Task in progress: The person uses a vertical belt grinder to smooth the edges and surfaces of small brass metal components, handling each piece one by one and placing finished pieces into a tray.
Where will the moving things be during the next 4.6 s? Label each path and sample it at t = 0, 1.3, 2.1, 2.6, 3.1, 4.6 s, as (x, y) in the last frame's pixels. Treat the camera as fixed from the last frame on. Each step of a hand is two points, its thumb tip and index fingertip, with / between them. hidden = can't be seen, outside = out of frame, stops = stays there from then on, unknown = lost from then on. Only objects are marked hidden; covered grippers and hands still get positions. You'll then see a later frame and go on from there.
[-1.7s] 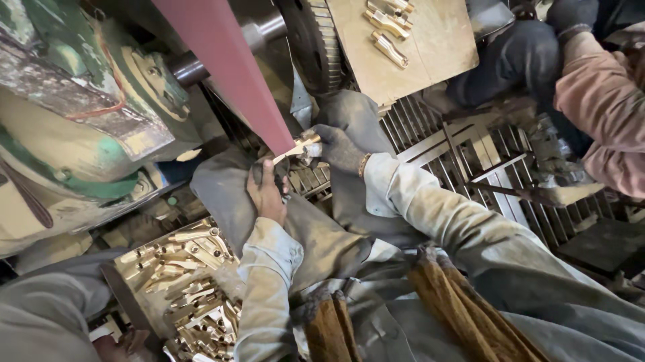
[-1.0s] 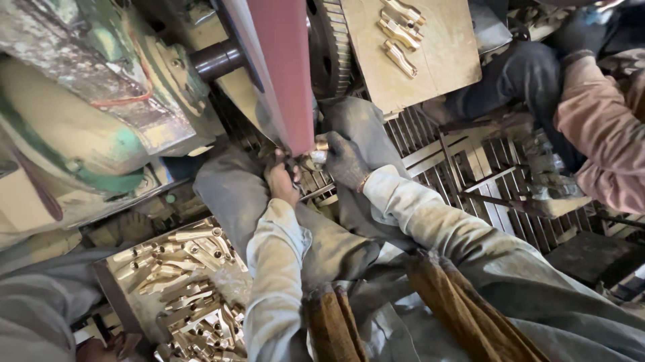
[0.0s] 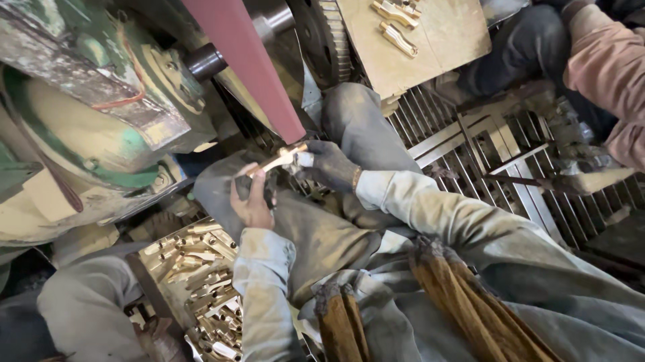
curved brass handle piece: (276, 161) (294, 147) (381, 72) (432, 28) (447, 33) (447, 33)
left hand: (262, 172)/(255, 165) (298, 145)/(283, 149) (236, 248)/(225, 250) (220, 253)/(219, 257) outside (319, 180)/(313, 170)
right hand: (294, 155)/(286, 152) (297, 160)/(293, 156) (429, 48)/(430, 42) (430, 31)/(438, 15) (427, 105)/(427, 93) (359, 165)/(363, 155)

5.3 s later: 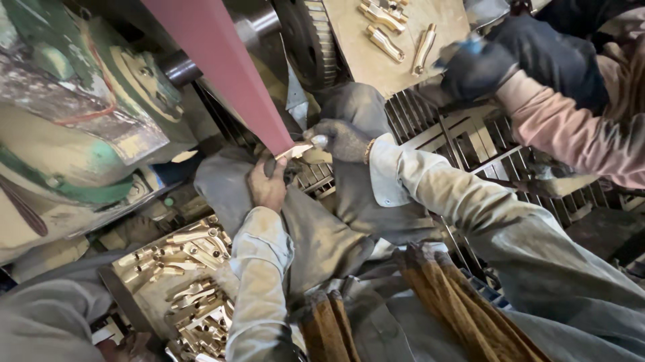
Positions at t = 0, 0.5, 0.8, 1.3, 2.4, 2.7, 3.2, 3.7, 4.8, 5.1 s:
curved brass handle piece: (296, 151) (291, 148) (290, 155) (285, 151) (323, 188) (304, 152) (298, 143) (295, 149) (296, 146) (302, 143)
left hand: (283, 161)/(276, 148) (280, 158)/(277, 156) (276, 171)/(268, 164) (274, 161)/(272, 159) (299, 207)/(294, 198) (288, 177)/(282, 171) (285, 157)/(283, 151) (285, 159)/(281, 153) (279, 157)/(275, 154) (295, 161)/(301, 159)
right hand: (313, 144)/(307, 137) (312, 142)/(305, 136) (310, 143)/(303, 136) (311, 146)/(297, 140) (340, 192)/(326, 180) (324, 149)/(312, 138) (311, 137)/(307, 134) (312, 142)/(308, 142) (310, 134)/(308, 133) (316, 140)/(311, 130)

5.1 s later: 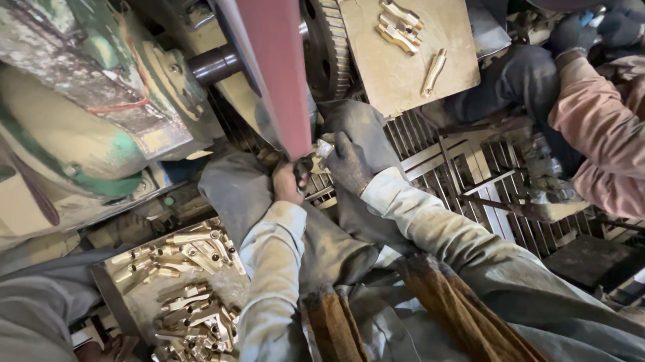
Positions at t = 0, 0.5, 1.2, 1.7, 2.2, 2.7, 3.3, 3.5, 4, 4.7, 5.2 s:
curved brass handle piece: (311, 151) (323, 201) (293, 161) (298, 160) (297, 164) (324, 217) (329, 214) (321, 203) (298, 156) (309, 150) (314, 183)
left hand: (301, 168)/(307, 166) (286, 212)/(289, 196) (274, 170)/(273, 167) (286, 166)/(281, 168) (296, 168)/(286, 170) (296, 238)/(289, 224) (298, 231)/(295, 222) (306, 217)/(295, 199) (277, 172)/(279, 165) (276, 155)/(283, 157) (293, 192)/(293, 189)
right hand: (328, 150)/(324, 140) (349, 195)/(332, 187) (309, 145)/(303, 144) (302, 136)/(294, 138) (296, 138)/(291, 147) (351, 199)/(337, 192) (327, 222)/(323, 199) (333, 201)/(320, 187) (313, 151)/(304, 142) (315, 150)/(313, 141) (328, 185)/(336, 167)

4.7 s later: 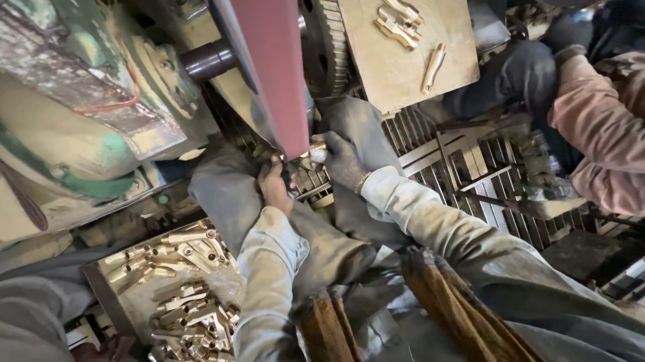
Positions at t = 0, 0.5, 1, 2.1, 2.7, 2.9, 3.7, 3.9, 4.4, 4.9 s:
curved brass handle piece: (308, 151) (312, 183) (274, 177) (284, 165) (330, 198) (350, 171) (417, 34) stops
left hand: (274, 156)/(281, 157) (291, 194)/(292, 191) (258, 193)/(251, 183) (285, 166)/(273, 169) (313, 218)/(300, 201) (294, 216)/(281, 201) (223, 246)/(226, 255) (237, 245)/(230, 252) (244, 245)/(243, 243) (245, 255)/(245, 252)
right hand: (314, 151)/(311, 142) (327, 188)/(335, 170) (297, 176)/(288, 166) (290, 156)/(279, 157) (355, 187)/(339, 172) (373, 169)/(362, 156) (402, 73)/(404, 63) (394, 108)/(392, 102) (388, 127)/(384, 119) (388, 130)/(385, 123)

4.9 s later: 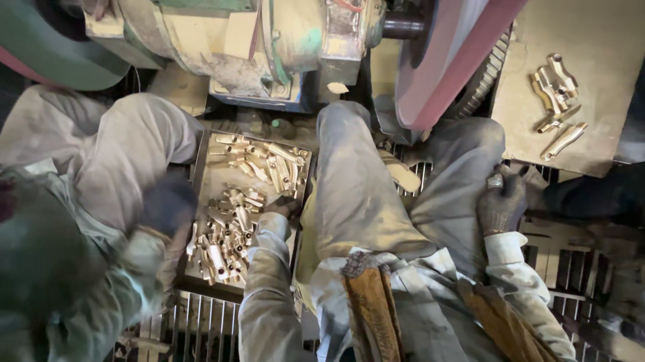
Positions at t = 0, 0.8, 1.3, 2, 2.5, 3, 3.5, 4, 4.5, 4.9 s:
curved brass handle piece: hidden (377, 185) (427, 215) (433, 164) (421, 148) (417, 158) (423, 148) (409, 159) (421, 154) (432, 163)
left hand: (299, 202)/(299, 201) (371, 244)/(368, 211) (381, 210)/(379, 195) (408, 165)/(412, 159) (401, 149)/(402, 143) (406, 154)/(403, 150) (402, 149)/(400, 141) (398, 157)/(396, 153) (411, 150)/(411, 142) (403, 160)/(404, 157)
right hand: (499, 177)/(500, 170) (399, 210)/(379, 205) (441, 235)/(436, 212) (454, 178)/(457, 155) (442, 155)/(445, 142) (439, 170)/(433, 161) (453, 151)/(446, 142) (431, 165)/(424, 159) (438, 162)/(439, 153) (460, 182)/(459, 159)

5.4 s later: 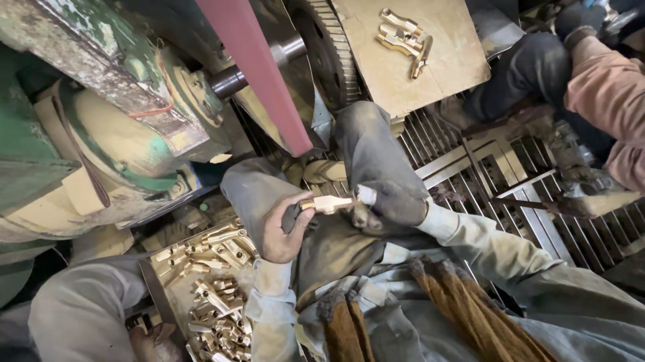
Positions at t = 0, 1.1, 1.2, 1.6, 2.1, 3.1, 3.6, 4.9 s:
curved brass handle piece: (326, 204) (315, 150) (315, 151) (316, 153) (335, 166) (318, 151) (326, 148) (301, 156)
left hand: (311, 208)/(307, 195) (306, 161)/(303, 157) (306, 160)/(303, 156) (305, 161)/(303, 159) (312, 185)/(305, 178) (306, 158)/(307, 156) (311, 158)/(314, 155) (285, 163)/(281, 163)
right hand: (361, 202)/(351, 184) (329, 144)/(324, 139) (328, 145)/(324, 140) (331, 149)/(323, 143) (354, 159)/(343, 151) (337, 137)/(332, 133) (334, 141)/(335, 132) (319, 142)/(317, 139)

